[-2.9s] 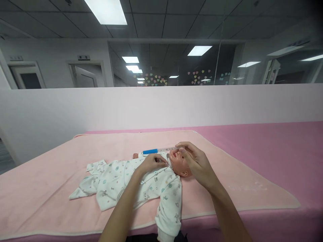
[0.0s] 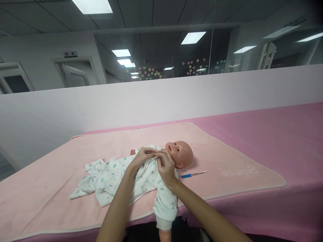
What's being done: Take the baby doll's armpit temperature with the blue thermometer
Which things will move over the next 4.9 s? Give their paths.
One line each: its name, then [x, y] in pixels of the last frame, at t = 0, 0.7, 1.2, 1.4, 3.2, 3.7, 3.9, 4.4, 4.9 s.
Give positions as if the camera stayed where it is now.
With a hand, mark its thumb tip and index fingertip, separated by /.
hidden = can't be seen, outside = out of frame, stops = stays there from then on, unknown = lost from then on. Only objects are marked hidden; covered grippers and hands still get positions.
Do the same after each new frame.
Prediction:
right hand: [161, 157]/[155, 156] [160, 157]/[156, 155] [161, 157]/[155, 155] [162, 158]/[156, 155] [160, 158]/[154, 156] [161, 159]/[153, 157] [158, 163]/[148, 163] [146, 164]/[143, 165] [150, 166]/[149, 167]

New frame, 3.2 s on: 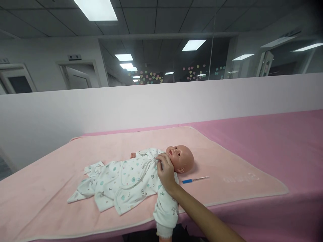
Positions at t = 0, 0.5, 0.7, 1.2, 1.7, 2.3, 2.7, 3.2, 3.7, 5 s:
right hand: [161, 162]/[155, 160] [162, 163]/[154, 161] [159, 167]/[149, 167] [147, 168]/[144, 169] [151, 170]/[150, 171] [152, 169]/[148, 171] [151, 168]/[146, 170] [150, 170]/[144, 170] [151, 168]/[145, 169] [150, 168]/[147, 172]

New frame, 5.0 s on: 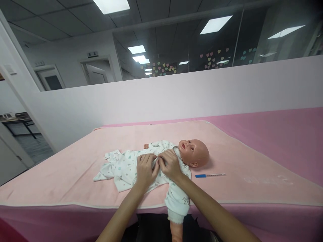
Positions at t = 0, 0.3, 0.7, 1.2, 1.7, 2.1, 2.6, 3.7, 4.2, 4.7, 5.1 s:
left hand: [157, 161]/[158, 159] [157, 162]/[158, 159] [155, 162]/[157, 161] [154, 162]/[155, 164] [157, 161]/[158, 160] [155, 165]/[156, 162] [145, 166]/[148, 161] [147, 169]/[148, 166] stops
right hand: [162, 158]/[159, 161] [162, 158]/[158, 161] [161, 158]/[158, 161] [163, 158]/[158, 160] [163, 158]/[159, 159] [164, 156]/[160, 157] [150, 169]/[147, 169] [151, 165]/[149, 166] stops

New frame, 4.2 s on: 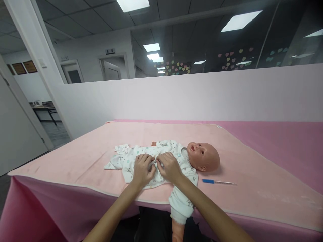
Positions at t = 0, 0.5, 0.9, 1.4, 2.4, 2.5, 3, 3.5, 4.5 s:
left hand: [153, 165]/[155, 163] [153, 165]/[155, 163] [153, 165]/[154, 163] [152, 164]/[154, 163] [151, 164]/[155, 163] [151, 166]/[156, 163] [146, 164]/[149, 161] [142, 158]/[141, 154] [149, 158]/[147, 167]
right hand: [159, 161]/[157, 163] [159, 161]/[157, 163] [159, 161]/[157, 163] [158, 162]/[157, 163] [159, 162]/[157, 163] [159, 161]/[157, 163] [158, 160]/[157, 162] [160, 158]/[158, 160] [234, 179]/[233, 181]

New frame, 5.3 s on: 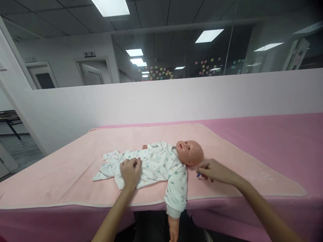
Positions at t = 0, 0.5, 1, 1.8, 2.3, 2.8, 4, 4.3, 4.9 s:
blue-capped thermometer: [203, 173] [231, 148] [184, 151] [210, 133] [206, 140] [197, 131] [207, 174] stops
left hand: [139, 160]/[138, 168] [139, 160]/[138, 168] [139, 161]/[138, 169] [140, 161]/[138, 169] [139, 161]/[138, 169] [140, 161]/[138, 169] [166, 152]/[168, 151] [171, 156]/[171, 155] [167, 154]/[167, 154]
right hand: [199, 166]/[202, 175] [209, 148]/[207, 160] [185, 135]/[184, 144] [198, 123]/[196, 128] [194, 134]/[194, 138] [183, 135]/[186, 139] [212, 165]/[216, 167] [173, 153]/[170, 149] [170, 155]/[166, 151]

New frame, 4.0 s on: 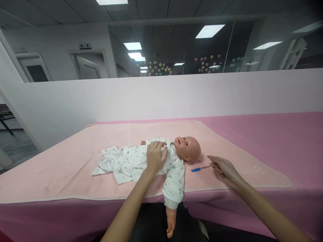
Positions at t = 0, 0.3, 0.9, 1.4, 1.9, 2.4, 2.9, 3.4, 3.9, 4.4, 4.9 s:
left hand: [165, 148]/[166, 146] [169, 152]/[169, 151] [165, 149]/[165, 149] [165, 149]/[166, 149] [155, 155]/[156, 154] [156, 156]/[157, 154] [156, 156]/[157, 155] [156, 156]/[156, 156] [145, 161]/[147, 160] [144, 160]/[146, 158] [145, 158]/[147, 157]
right hand: [208, 159]/[212, 162] [171, 148]/[169, 144] [169, 150]/[164, 146] [167, 148]/[164, 146] [171, 148]/[168, 146] [160, 156]/[155, 152] [160, 155]/[157, 156] [160, 155]/[158, 157] [161, 153]/[159, 155] stops

